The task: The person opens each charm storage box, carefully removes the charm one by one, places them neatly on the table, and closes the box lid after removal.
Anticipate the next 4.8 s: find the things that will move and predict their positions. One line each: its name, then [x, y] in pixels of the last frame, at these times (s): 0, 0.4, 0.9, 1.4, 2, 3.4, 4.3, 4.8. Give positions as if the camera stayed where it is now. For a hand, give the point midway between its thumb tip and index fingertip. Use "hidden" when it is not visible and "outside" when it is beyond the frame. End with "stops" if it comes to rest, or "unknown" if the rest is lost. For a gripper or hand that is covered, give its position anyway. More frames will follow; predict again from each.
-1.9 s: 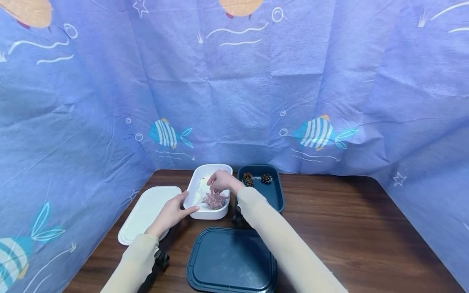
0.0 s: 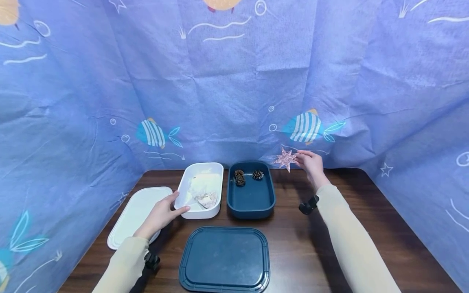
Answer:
pink glitter star ornament: [287, 159] [291, 171] [288, 180] [285, 183] stops
right hand: [298, 153] [303, 166] [300, 175] [298, 180] [298, 184] [299, 183] [301, 179] [288, 162]

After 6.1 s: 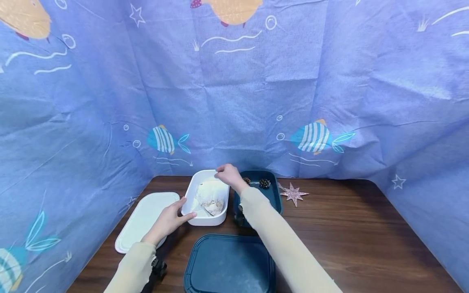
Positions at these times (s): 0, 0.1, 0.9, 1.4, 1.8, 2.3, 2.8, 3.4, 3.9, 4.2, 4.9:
white heart ornament: [213, 207] [213, 207] [213, 207] [213, 207] [213, 207] [213, 207] [209, 209] [209, 208] [213, 206] [217, 195] [255, 172]
right hand: [214, 174] [209, 178] [204, 198] [207, 205] [212, 207] [212, 209] [212, 211] [209, 211] [211, 203] [218, 192] [256, 169]

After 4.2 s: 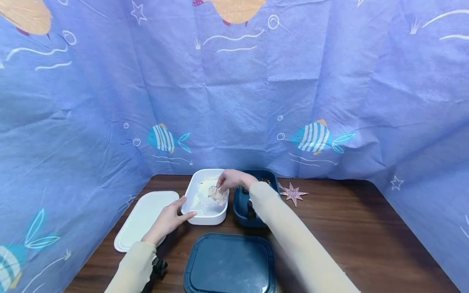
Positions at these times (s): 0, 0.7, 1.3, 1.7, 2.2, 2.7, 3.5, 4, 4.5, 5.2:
white heart ornament: [218, 195] [256, 172] [291, 171] [309, 166] [318, 173] [324, 182] [324, 195] [320, 195] stops
right hand: [218, 192] [256, 168] [294, 167] [312, 163] [323, 169] [330, 177] [329, 190] stops

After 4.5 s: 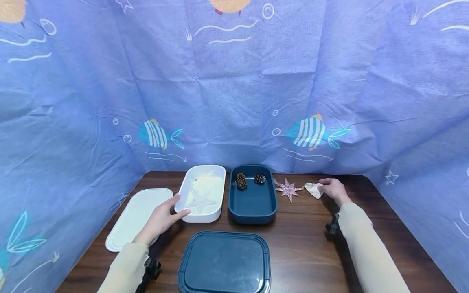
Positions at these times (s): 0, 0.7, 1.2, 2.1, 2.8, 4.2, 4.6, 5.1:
right hand: [322, 187] [321, 185] [310, 169] [243, 154] [208, 165] [188, 199] [186, 203] [190, 207]

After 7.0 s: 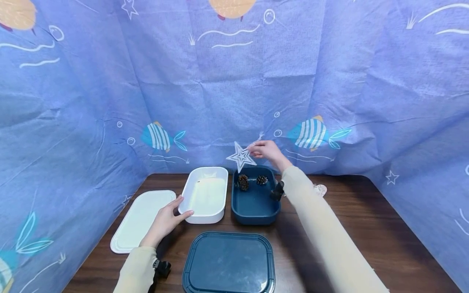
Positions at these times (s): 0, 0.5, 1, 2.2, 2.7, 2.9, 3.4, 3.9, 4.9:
white five-pointed star ornament: [241, 156] [276, 149] [309, 153] [343, 178] [349, 188] [349, 190] [348, 192] stops
right hand: [248, 149] [286, 143] [322, 146] [355, 170] [363, 181] [361, 185] [366, 190] [351, 188] [353, 190]

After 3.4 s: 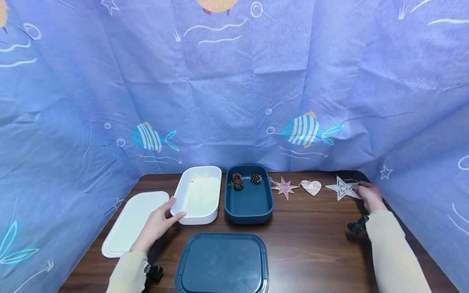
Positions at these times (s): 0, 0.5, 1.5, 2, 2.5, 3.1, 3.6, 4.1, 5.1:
right hand: [361, 186] [345, 184] [347, 186] [360, 188] unknown

